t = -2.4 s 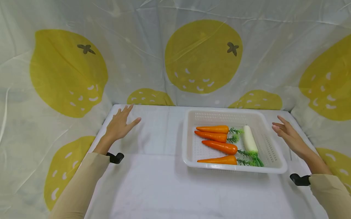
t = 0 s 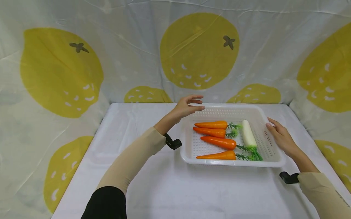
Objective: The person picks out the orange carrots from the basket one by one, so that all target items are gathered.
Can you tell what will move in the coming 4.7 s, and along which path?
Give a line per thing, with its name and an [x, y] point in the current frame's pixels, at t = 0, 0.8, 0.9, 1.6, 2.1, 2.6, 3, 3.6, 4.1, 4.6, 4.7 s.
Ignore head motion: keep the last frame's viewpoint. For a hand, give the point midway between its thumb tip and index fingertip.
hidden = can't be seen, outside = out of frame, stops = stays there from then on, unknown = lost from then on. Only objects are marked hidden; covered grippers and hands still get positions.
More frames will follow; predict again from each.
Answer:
light orange toy carrot: [214, 125] [214, 125] [214, 125] [214, 125] [214, 125] [215, 126] [215, 127] [216, 125] [216, 118] [211, 115] [208, 114]
left hand: [201, 102] [213, 117] [213, 118] [213, 121] [211, 124] [212, 124] [212, 127] [213, 124] [214, 118] [208, 113] [205, 112]

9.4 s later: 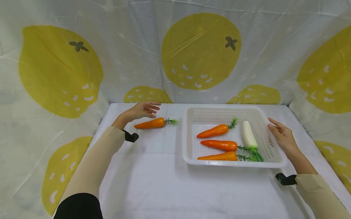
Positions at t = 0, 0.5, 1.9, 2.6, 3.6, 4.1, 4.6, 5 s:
deep orange toy carrot: [215, 131] [215, 131] [215, 131] [215, 131] [215, 131] [214, 130] [218, 125] [220, 121]
left hand: [154, 111] [173, 106] [217, 112] [217, 121] [215, 131] [214, 131] [218, 124] [220, 120]

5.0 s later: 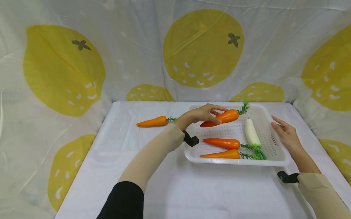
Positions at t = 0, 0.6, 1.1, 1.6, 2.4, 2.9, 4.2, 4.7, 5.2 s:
deep orange toy carrot: [223, 119] [222, 123] [208, 128] [191, 128] [162, 124] [151, 127] [153, 136] stops
left hand: [222, 118] [220, 123] [207, 128] [190, 127] [161, 123] [150, 126] [151, 136] stops

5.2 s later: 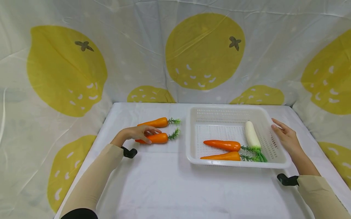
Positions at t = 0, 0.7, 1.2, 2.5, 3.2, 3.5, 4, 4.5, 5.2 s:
left hand: [152, 138] [152, 131] [161, 121] [213, 115] [229, 129] [230, 136] [228, 141] [225, 144] [224, 145]

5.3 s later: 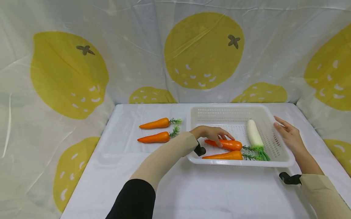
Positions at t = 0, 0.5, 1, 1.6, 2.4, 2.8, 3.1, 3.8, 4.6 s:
deep orange toy carrot: [227, 144] [227, 140] [225, 131] [221, 129] [199, 132] [184, 136] [175, 139] [160, 146] [155, 149]
left hand: [225, 144] [225, 140] [223, 131] [219, 128] [196, 131] [181, 136] [171, 139] [157, 145] [151, 149]

